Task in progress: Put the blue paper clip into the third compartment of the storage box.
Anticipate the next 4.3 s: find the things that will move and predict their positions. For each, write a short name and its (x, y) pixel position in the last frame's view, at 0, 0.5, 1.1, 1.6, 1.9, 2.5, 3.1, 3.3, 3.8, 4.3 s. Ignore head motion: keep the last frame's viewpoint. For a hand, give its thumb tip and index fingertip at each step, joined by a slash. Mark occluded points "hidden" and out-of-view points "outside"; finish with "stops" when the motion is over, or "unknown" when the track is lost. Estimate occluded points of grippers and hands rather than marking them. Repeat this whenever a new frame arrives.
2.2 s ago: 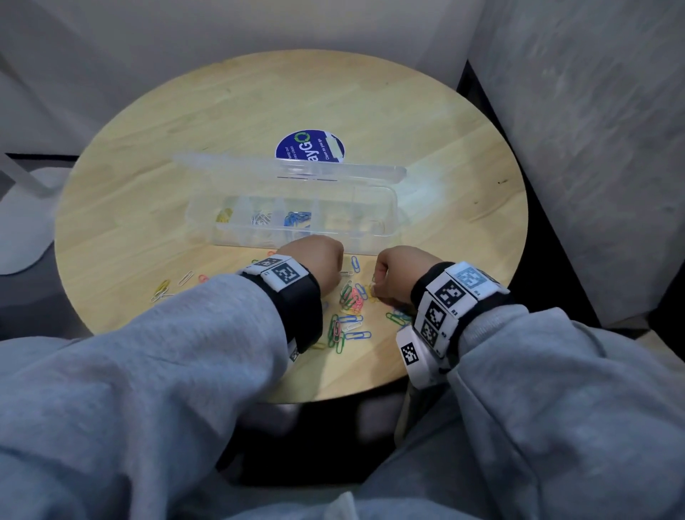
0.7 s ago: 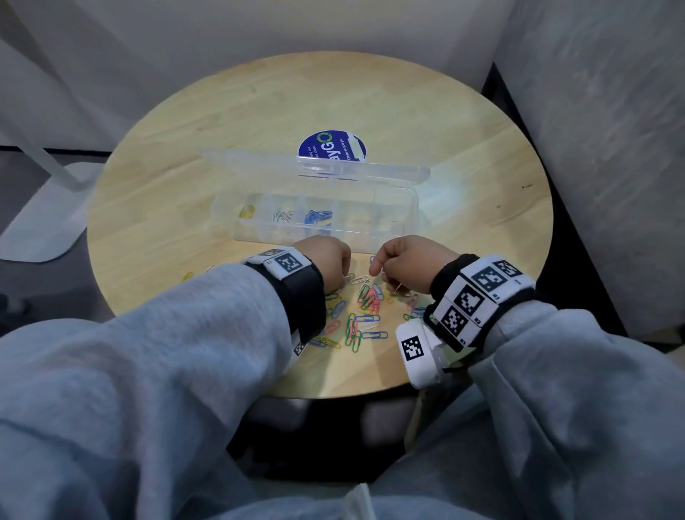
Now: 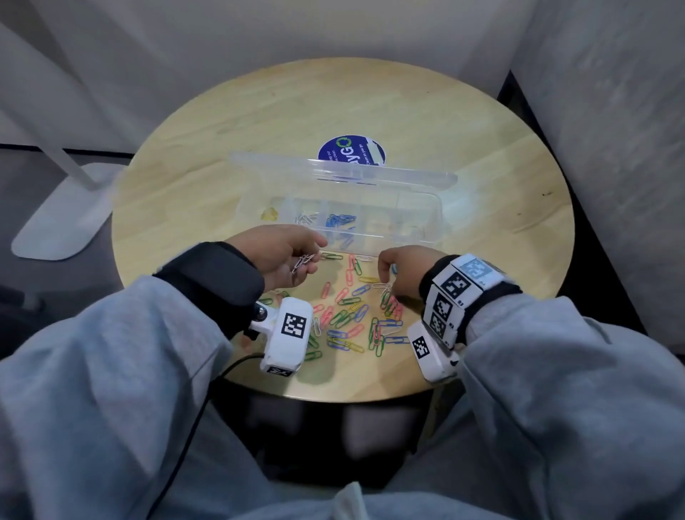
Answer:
bunch of white paper clips: (303, 263) hidden hidden hidden hidden hidden hidden (283, 275) (269, 265) hidden
bunch of white paper clips: hidden hidden hidden (407, 292) (409, 292) (413, 291) (417, 291) (401, 272) hidden hidden
left hand: (313, 249)/(321, 243) (308, 303)/(319, 295) (306, 318)/(300, 311) (293, 318)/(271, 309) (289, 328)/(271, 320) (289, 315)/(284, 315) (286, 291)/(283, 282) (293, 272)/(311, 268) (289, 250)/(279, 262) (296, 303)/(294, 298)
right hand: (403, 284)/(383, 280) (389, 283)/(391, 286) (405, 284)/(410, 286) (405, 284)/(396, 294) (406, 282)/(398, 288) (397, 291)/(401, 288) (403, 276)/(391, 284) (389, 289)/(387, 287) (380, 274)/(360, 253) (394, 277)/(390, 282)

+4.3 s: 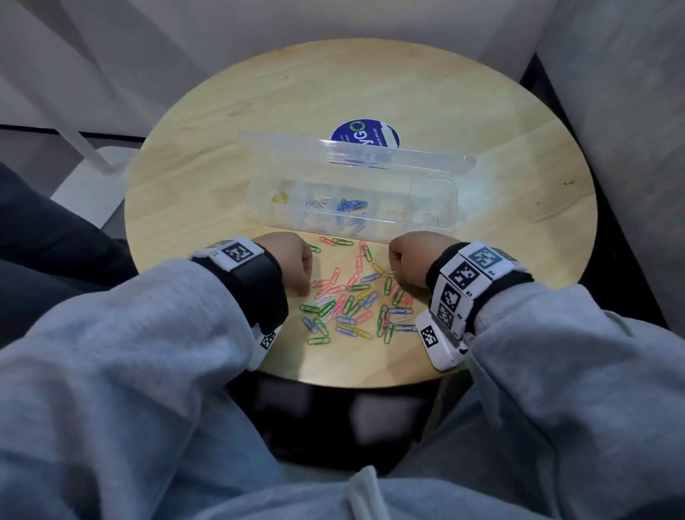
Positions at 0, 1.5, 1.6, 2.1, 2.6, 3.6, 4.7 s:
bunch of white paper clips: hidden hidden hidden hidden hidden (424, 240) (422, 199)
left hand: (305, 288)/(303, 283) (331, 300)/(324, 290) (326, 300)/(326, 292) (324, 302)/(323, 299) (317, 254)/(305, 239) (325, 310)/(338, 301) (336, 297)/(345, 292)
right hand: (405, 265)/(400, 270) (422, 310)/(406, 312) (421, 313)/(401, 317) (408, 301)/(407, 301) (402, 263)/(398, 255) (437, 251)/(413, 235) (425, 208)/(409, 192)

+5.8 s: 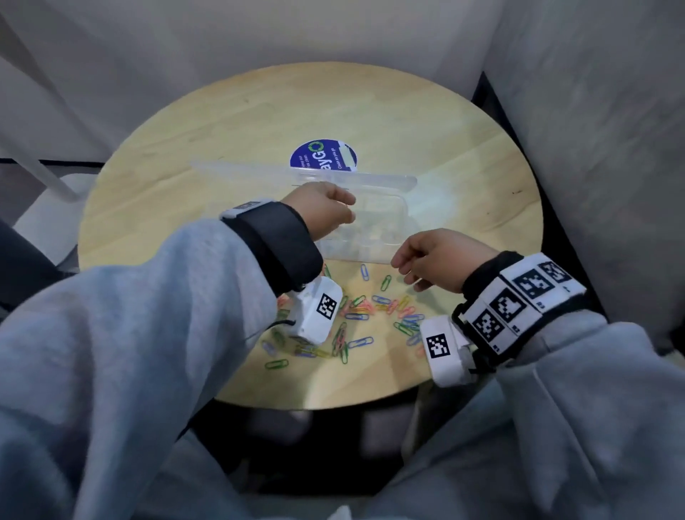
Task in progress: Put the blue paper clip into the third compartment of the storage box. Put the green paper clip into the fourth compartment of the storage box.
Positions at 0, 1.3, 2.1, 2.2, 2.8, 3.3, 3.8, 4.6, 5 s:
left hand: (354, 215)/(358, 203) (363, 314)/(365, 312) (337, 290)/(345, 282) (333, 287)/(341, 282) (224, 215)/(206, 229) (205, 214)/(203, 203) (218, 239)/(205, 226) (220, 238)/(205, 224) (221, 236)/(213, 226)
right hand: (416, 265)/(396, 269) (412, 275)/(412, 274) (391, 290)/(377, 294) (379, 283)/(367, 286) (338, 241)/(333, 212) (331, 243)/(339, 214) (321, 254)/(344, 225) (335, 247)/(345, 233) (318, 242)/(352, 238)

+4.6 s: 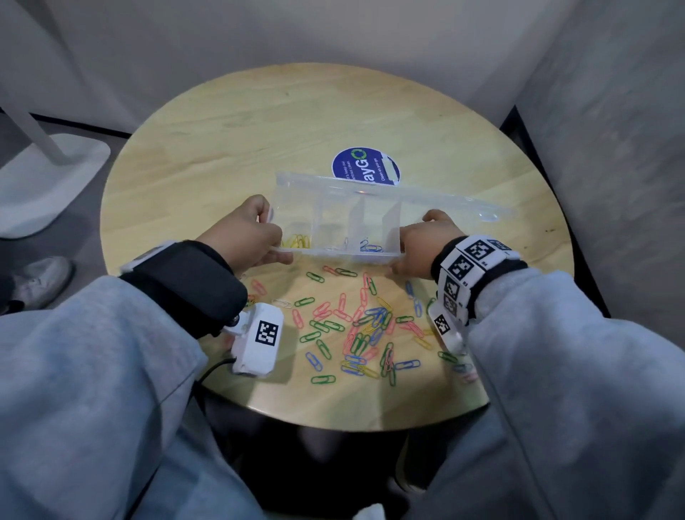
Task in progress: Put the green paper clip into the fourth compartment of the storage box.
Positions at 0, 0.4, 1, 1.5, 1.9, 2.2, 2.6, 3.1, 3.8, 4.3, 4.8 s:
left hand: (273, 238)/(265, 223) (274, 236)/(272, 226) (274, 235)/(276, 229) (276, 238)/(277, 230) (278, 236)/(277, 229) (277, 241)/(272, 227) (278, 240)/(272, 224) (282, 241)/(273, 225) (272, 240)/(271, 238) (270, 240)/(271, 236) (272, 245)/(271, 242)
right hand: (383, 263)/(390, 248) (371, 256)/(403, 257) (369, 207)/(392, 231) (317, 196)/(333, 203) (371, 209)/(361, 215) (394, 243)/(397, 229) (390, 285)/(406, 255) (399, 265)/(396, 251) (389, 259)/(400, 271) (392, 253)/(391, 253) (390, 261)/(398, 257)

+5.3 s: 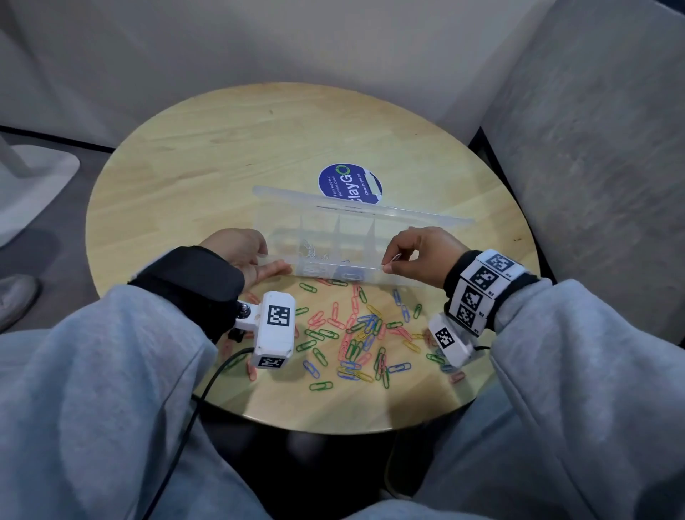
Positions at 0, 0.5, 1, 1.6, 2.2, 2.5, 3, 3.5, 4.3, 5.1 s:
clear plastic storage box: (354, 239) (354, 234) (358, 229) (359, 230) (361, 224) (352, 218) (357, 222) stops
white paper clip: (395, 258) (356, 228) hidden hidden hidden hidden hidden hidden hidden hidden
left hand: (266, 257)/(267, 259) (271, 253)/(265, 251) (274, 244)/(273, 237) (273, 245)/(270, 236) (276, 227)/(273, 227) (263, 207)/(252, 218) (323, 273)/(328, 263) (343, 289)/(332, 287) (321, 339)/(323, 319) (325, 346)/(331, 340)
right hand: (384, 266)/(384, 266) (339, 236)/(342, 240) (345, 279)/(357, 258) (356, 263)/(358, 267) (331, 209)/(323, 211) (399, 249)/(395, 250) (430, 315)/(410, 301) (430, 318)/(432, 319) (407, 316)/(396, 314) (412, 303)/(421, 300)

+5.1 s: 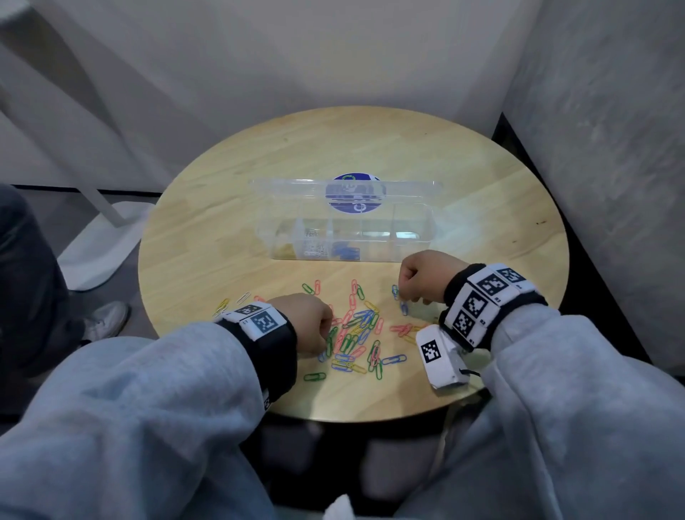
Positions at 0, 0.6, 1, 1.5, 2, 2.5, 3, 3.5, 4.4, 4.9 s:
bunch of green paper clips: hidden hidden hidden hidden hidden (328, 326) (332, 319) (303, 289) hidden hidden
green paper clip: hidden hidden hidden hidden hidden hidden hidden hidden (392, 290) (393, 274)
left hand: (319, 340)/(325, 335) (328, 345)/(330, 324) (336, 345)/(312, 332) (326, 351)/(331, 323) (321, 341)/(338, 318) (328, 329)/(337, 317) (327, 314)/(327, 315) (304, 279)/(313, 285) (354, 342)/(348, 336) (337, 295)/(337, 301)
right hand: (403, 295)/(407, 291) (377, 291)/(374, 293) (384, 312)/(376, 309) (385, 312)/(376, 314) (388, 314)/(382, 315) (393, 318)/(388, 320) (393, 296)/(378, 296) (377, 332)/(369, 327) (395, 303)/(411, 292) (397, 283)/(389, 275)

